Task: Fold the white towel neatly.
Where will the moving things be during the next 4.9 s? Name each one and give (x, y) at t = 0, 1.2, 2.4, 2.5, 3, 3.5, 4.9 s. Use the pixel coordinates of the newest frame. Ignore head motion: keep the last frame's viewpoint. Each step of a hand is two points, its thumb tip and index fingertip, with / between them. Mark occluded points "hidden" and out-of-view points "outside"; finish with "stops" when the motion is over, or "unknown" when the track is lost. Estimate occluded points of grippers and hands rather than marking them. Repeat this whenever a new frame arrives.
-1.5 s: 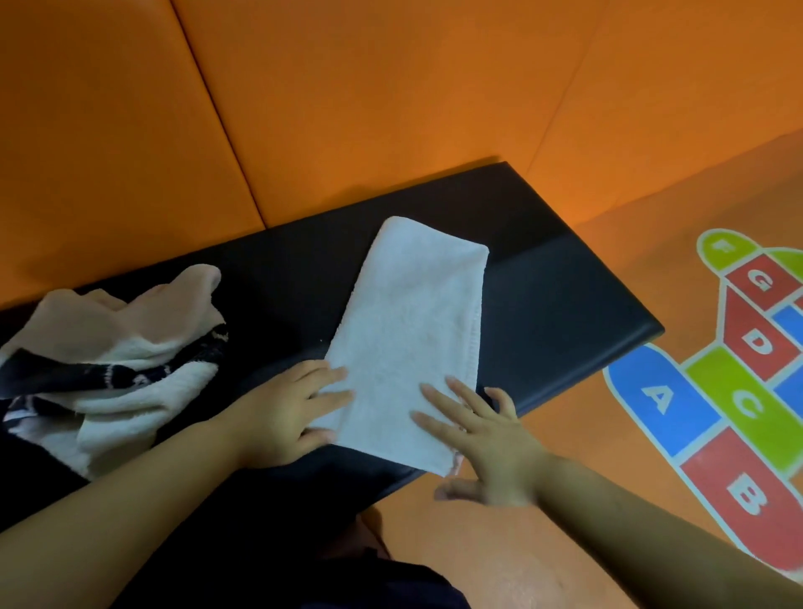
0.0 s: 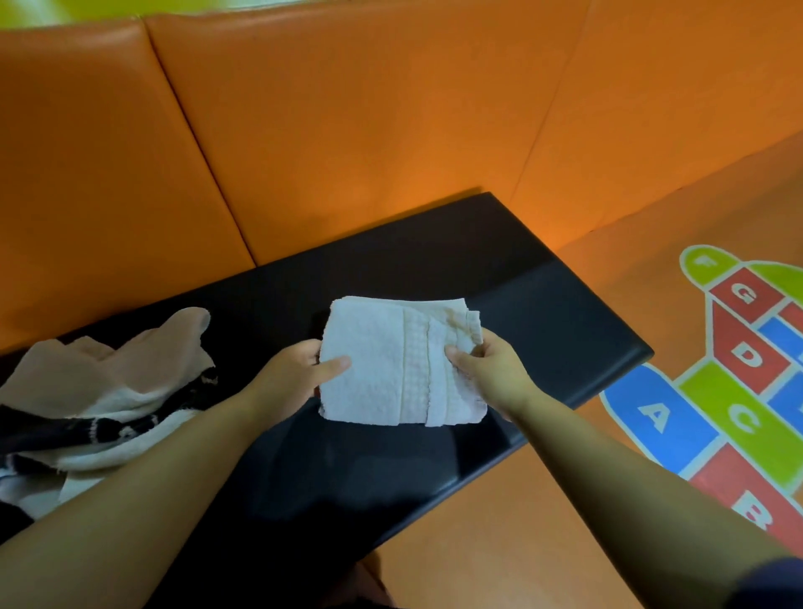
plain white towel: (401, 362) (429, 342) (306, 435) stops
white towel with black patterned stripe: (107, 408) (107, 408) (77, 421) (67, 436) (21, 405) outside (149, 383)
left hand: (349, 357)/(350, 355) (292, 414)/(292, 397) (16, 425)/outside (7, 408)/outside outside outside outside
right hand: (447, 346)/(445, 340) (437, 348)/(433, 315) (25, 462)/(80, 406) outside/(50, 405) (3, 267)/outside outside (227, 131)/(294, 98)

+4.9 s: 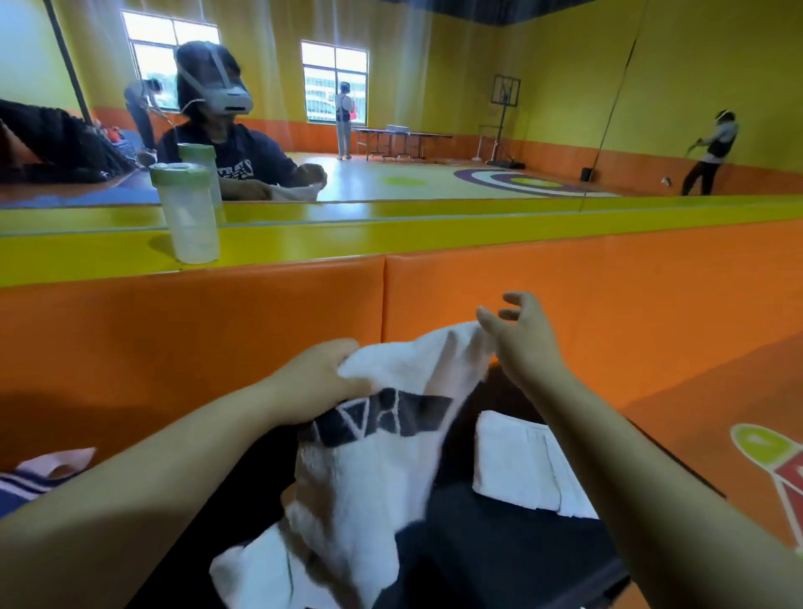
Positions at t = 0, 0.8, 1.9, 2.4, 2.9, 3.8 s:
white towel with black patterned stripe: (374, 446) (385, 378) (400, 410) (378, 428) (386, 426) (385, 413)
left hand: (385, 383)/(361, 378) (325, 255)/(349, 255) (358, 332)/(340, 330) (309, 349)/(286, 339) (311, 368)/(314, 366) (284, 383)/(294, 298)
right hand: (478, 309)/(496, 297) (430, 330)/(429, 326) (462, 312)/(487, 296) (447, 365)/(481, 310) (463, 313)/(475, 316) (484, 312)/(504, 270)

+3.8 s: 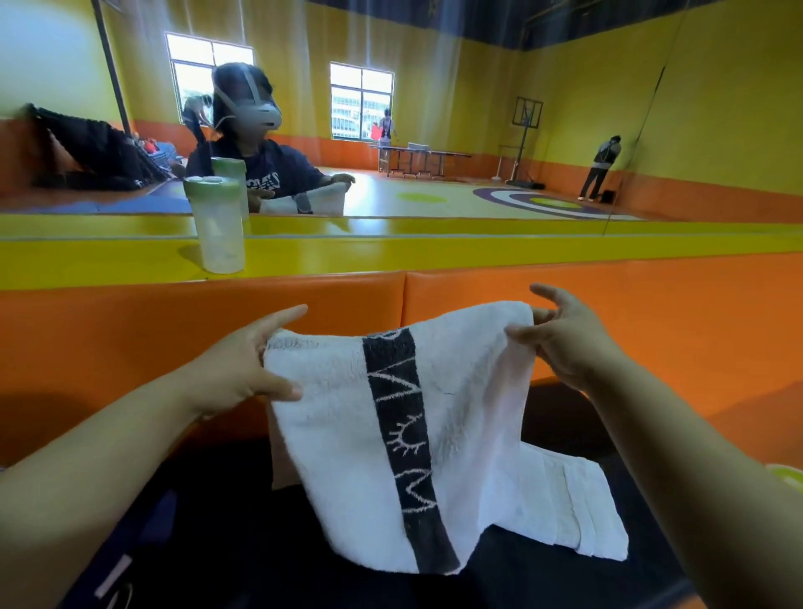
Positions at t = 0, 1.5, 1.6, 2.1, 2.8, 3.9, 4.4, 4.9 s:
white towel with black patterned stripe: (401, 433) (382, 399) (379, 400) (381, 424) (381, 521) (382, 556) (382, 554) (374, 560)
left hand: (302, 397)/(316, 312) (249, 322)/(255, 313) (245, 318)/(253, 317) (242, 317)/(244, 320) (222, 555)/(230, 547) (274, 486)/(273, 485) (294, 505)/(294, 482) (298, 605)/(300, 553)
right hand: (507, 335)/(528, 293) (503, 312)/(506, 308) (504, 311)/(508, 312) (505, 311)/(508, 320) (518, 512)/(521, 517) (482, 477)/(482, 485) (455, 494)/(466, 461) (417, 593)/(409, 568)

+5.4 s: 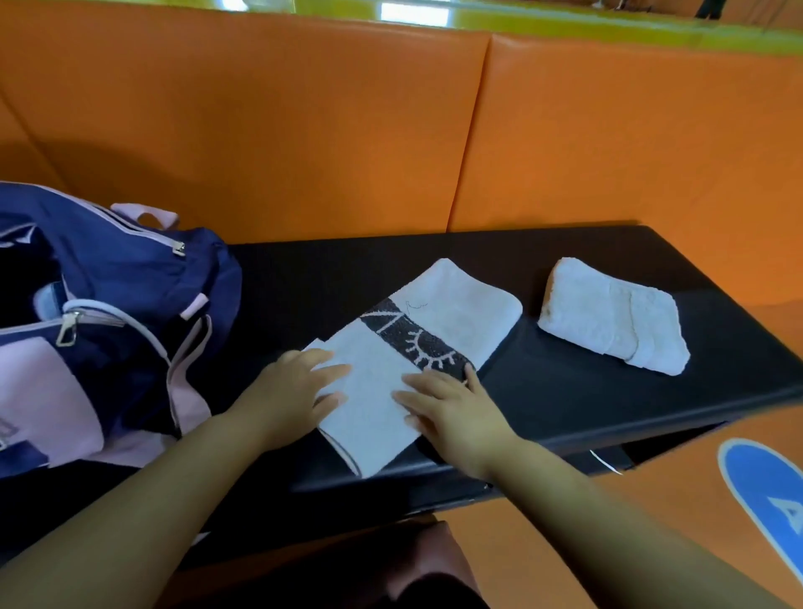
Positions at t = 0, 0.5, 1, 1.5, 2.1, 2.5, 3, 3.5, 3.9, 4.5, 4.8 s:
plain white towel: (612, 318) (612, 318) (612, 318) (612, 318) (612, 318) (612, 318) (612, 318) (612, 318) (612, 318) (612, 318) (538, 266)
white towel with black patterned stripe: (408, 354) (405, 366) (413, 376) (423, 355) (410, 357) (406, 364) (411, 378) (512, 344) (631, 287) (617, 307) (591, 314)
left hand: (345, 395)/(353, 364) (354, 502)/(372, 405) (356, 493)/(372, 420) (368, 350)/(376, 338) (359, 349)/(347, 305) (380, 352)/(388, 321) (376, 374)/(362, 333) (480, 355)/(473, 298) (595, 275)/(591, 239) (592, 295)/(555, 277) (557, 312)/(547, 312)
right hand: (409, 412)/(395, 393) (458, 486)/(439, 404) (474, 415)/(451, 407) (466, 406)/(457, 370) (458, 347)/(467, 300) (436, 356)/(431, 323) (449, 376)/(459, 338) (555, 358)/(569, 317) (673, 296)/(695, 266) (655, 322)/(678, 303) (625, 329)/(638, 323)

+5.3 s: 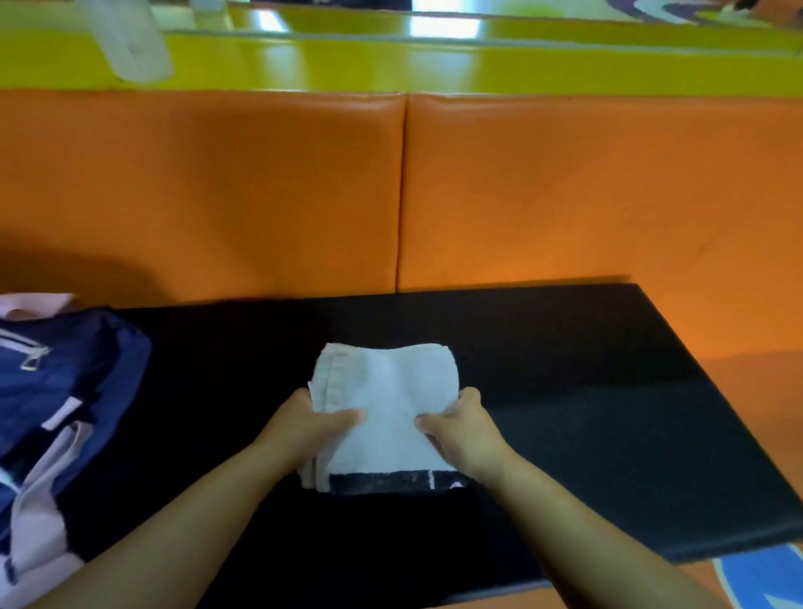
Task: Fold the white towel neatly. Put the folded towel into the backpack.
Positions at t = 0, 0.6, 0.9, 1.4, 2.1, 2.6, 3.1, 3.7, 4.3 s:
plain white towel: hidden hidden hidden hidden (287, 356) (268, 343) (318, 351) outside outside
white towel with black patterned stripe: (385, 417) (306, 445) (294, 456) (283, 430) (228, 396) (228, 381) (284, 375) outside outside
left hand: (363, 415)/(359, 409) (277, 444)/(273, 437) (270, 444)/(265, 443) (266, 427)/(244, 407) (236, 387)/(202, 424) (235, 411)/(234, 450) (217, 429)/(225, 411) outside outside
right hand: (421, 424)/(441, 412) (332, 450)/(370, 434) (322, 472)/(334, 469) (297, 442)/(327, 431) (162, 441)/(305, 333) (227, 399)/(290, 309) (279, 412)/(311, 332) outside outside

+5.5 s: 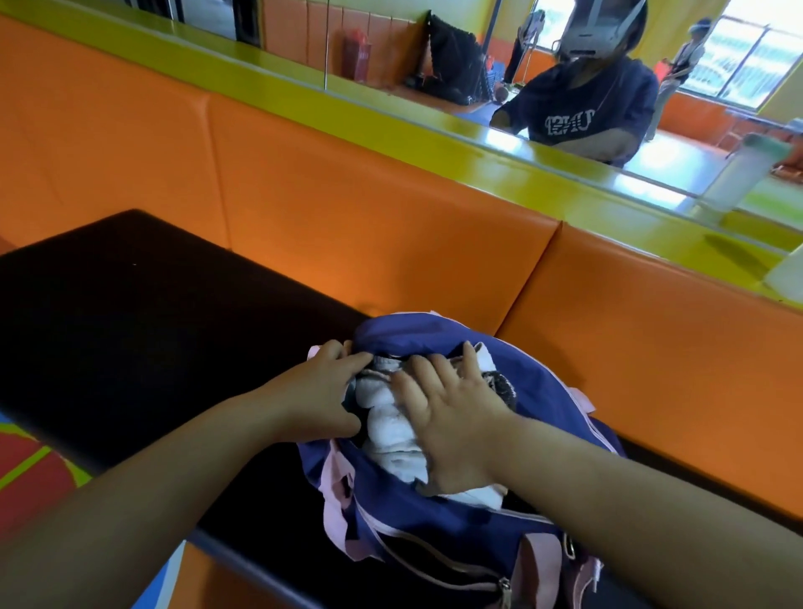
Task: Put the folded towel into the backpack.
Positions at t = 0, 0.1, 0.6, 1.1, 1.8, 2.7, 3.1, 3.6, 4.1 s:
plain white towel: (401, 433) (406, 432) (420, 431) (422, 487) (369, 449) (387, 460) (414, 442) stops
white towel with black patterned stripe: (420, 396) (397, 382) (417, 373) (393, 377) (370, 407) (374, 417) (380, 421) stops
left hand: (358, 422)/(383, 356) (364, 422)/(385, 362) (357, 429)/(377, 373) (355, 428)/(385, 372) (344, 416)/(376, 374) (351, 405)/(361, 361) (371, 400)/(378, 383) (543, 496)/(526, 487) (632, 542)/(629, 534)
right hand: (409, 470)/(389, 360) (416, 484)/(404, 365) (466, 506)/(429, 396) (364, 451)/(350, 415) (373, 466)/(351, 399) (399, 448)/(375, 402) (461, 486)/(452, 453) (634, 570)/(626, 536) (771, 606)/(746, 557)

